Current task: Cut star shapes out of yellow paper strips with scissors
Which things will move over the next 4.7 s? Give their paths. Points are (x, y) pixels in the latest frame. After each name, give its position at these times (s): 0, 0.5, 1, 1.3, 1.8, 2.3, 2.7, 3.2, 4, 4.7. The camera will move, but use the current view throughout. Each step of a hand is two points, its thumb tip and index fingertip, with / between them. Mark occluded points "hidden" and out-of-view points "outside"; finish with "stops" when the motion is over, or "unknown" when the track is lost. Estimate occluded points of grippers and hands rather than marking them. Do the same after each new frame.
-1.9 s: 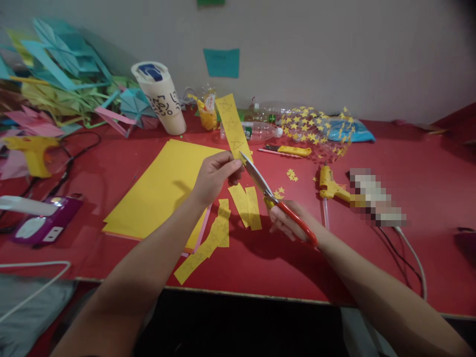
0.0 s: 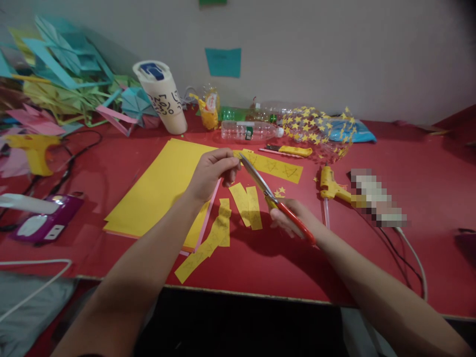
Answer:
yellow paper strip with drawn stars: (271, 168) (270, 171) (267, 174) (267, 173) (261, 172) (263, 167) (267, 152) (266, 144) (265, 132) (269, 144)

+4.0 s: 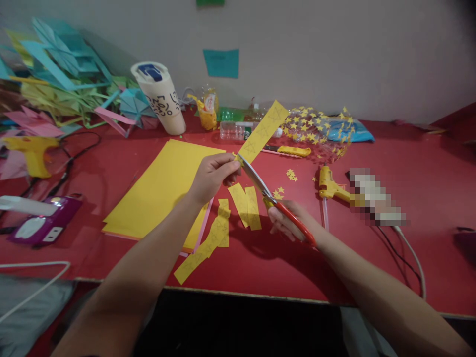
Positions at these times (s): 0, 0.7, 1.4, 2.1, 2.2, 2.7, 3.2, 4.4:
yellow paper strip with drawn stars: (263, 133) (267, 144) (243, 163) (247, 177) (247, 177) (243, 179) stops
left hand: (240, 164)/(238, 176) (236, 162)/(239, 170) (235, 157)/(235, 164) (235, 164)/(233, 170) (234, 165)/(232, 171) (232, 166)/(231, 170) (230, 169)/(228, 174) (229, 166)/(228, 173)

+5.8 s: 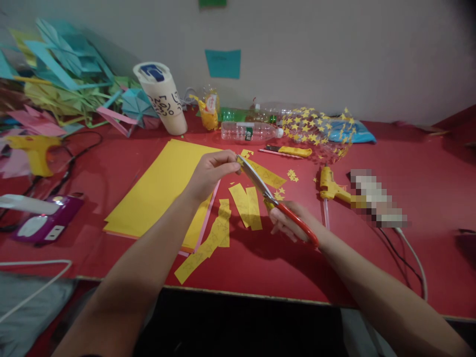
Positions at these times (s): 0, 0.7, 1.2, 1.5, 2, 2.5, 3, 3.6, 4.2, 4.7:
red-handled scissors: (273, 199) (273, 200) (296, 183) (281, 189) (294, 179) (284, 188) (291, 184) (282, 192) (276, 198) (276, 198)
yellow paper strip with drawn stars: (264, 175) (265, 178) (263, 204) (268, 211) (260, 210) (267, 202) (273, 198) (242, 164) (236, 159) (237, 162)
left hand: (240, 166)/(236, 174) (240, 165)/(237, 173) (264, 198)/(257, 205) (268, 207)/(263, 212) (267, 207)/(257, 208) (266, 200)/(256, 198) (272, 202)/(263, 202) (243, 164)/(242, 166) (237, 157)/(235, 162) (237, 160)/(238, 161)
right hand: (262, 211)/(277, 223) (258, 214)/(278, 222) (272, 199)/(278, 200) (266, 203)/(269, 205) (285, 193)/(288, 195) (271, 202)/(282, 206) (274, 198)/(282, 204) (267, 202)/(282, 210) (263, 210)/(279, 217) (266, 210)/(274, 219)

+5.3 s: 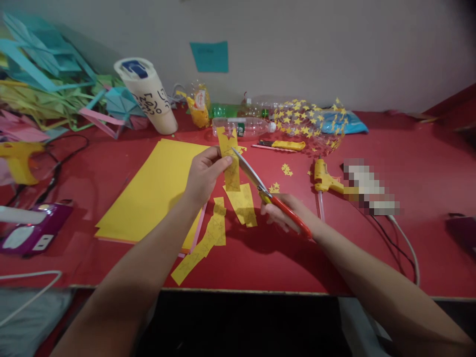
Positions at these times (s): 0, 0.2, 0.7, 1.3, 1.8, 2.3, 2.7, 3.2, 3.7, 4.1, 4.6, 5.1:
yellow paper strip with drawn stars: (230, 161) (230, 161) (230, 161) (230, 161) (230, 162) (242, 166) (243, 167) (245, 168) (245, 168) (242, 169) (223, 156) (222, 160)
left hand: (231, 158)/(233, 157) (231, 159)/(234, 157) (232, 158)/(235, 157) (231, 158)/(234, 156) (230, 157)/(232, 158) (232, 160)/(232, 166) (235, 162)/(234, 167) (235, 163)/(234, 168) (236, 163)/(235, 167) (233, 161)/(233, 167) (227, 151)/(223, 155) (232, 159)/(227, 159)

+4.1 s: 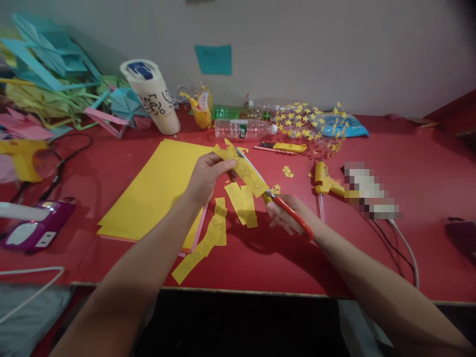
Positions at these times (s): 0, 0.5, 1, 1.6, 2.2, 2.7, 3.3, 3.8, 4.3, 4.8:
yellow paper strip with drawn stars: (244, 170) (226, 157) (224, 160) (224, 161) (224, 162) (223, 163) (224, 163) (226, 167) (236, 170) (236, 170)
left hand: (235, 162)/(235, 168) (230, 152)/(226, 156) (234, 160)/(229, 160) (233, 160)/(228, 160) (231, 162)/(224, 162) (228, 165)/(221, 163) (227, 165)/(220, 163) (232, 161)/(223, 165) (238, 165)/(232, 168) (239, 166)/(234, 168)

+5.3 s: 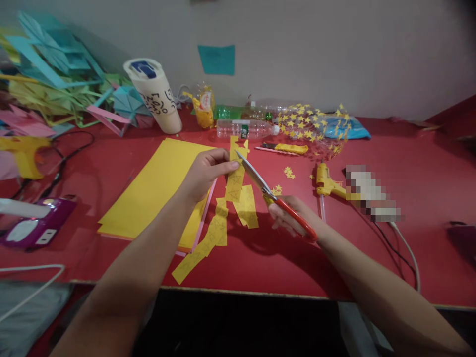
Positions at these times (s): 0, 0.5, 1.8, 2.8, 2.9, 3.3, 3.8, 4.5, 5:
yellow paper strip with drawn stars: (237, 170) (237, 157) (222, 153) (220, 154) (220, 154) (217, 153) stops
left hand: (240, 165)/(234, 168) (235, 159)/(238, 165) (230, 155)/(232, 168) (229, 160)/(231, 171) (230, 160)/(231, 171) (229, 162)/(228, 173) (229, 165)/(223, 176) stops
right hand: (260, 208)/(279, 217) (266, 199)/(281, 214) (259, 210)/(279, 217) (262, 208)/(277, 219) (264, 207)/(277, 219) (260, 210)/(278, 218) stops

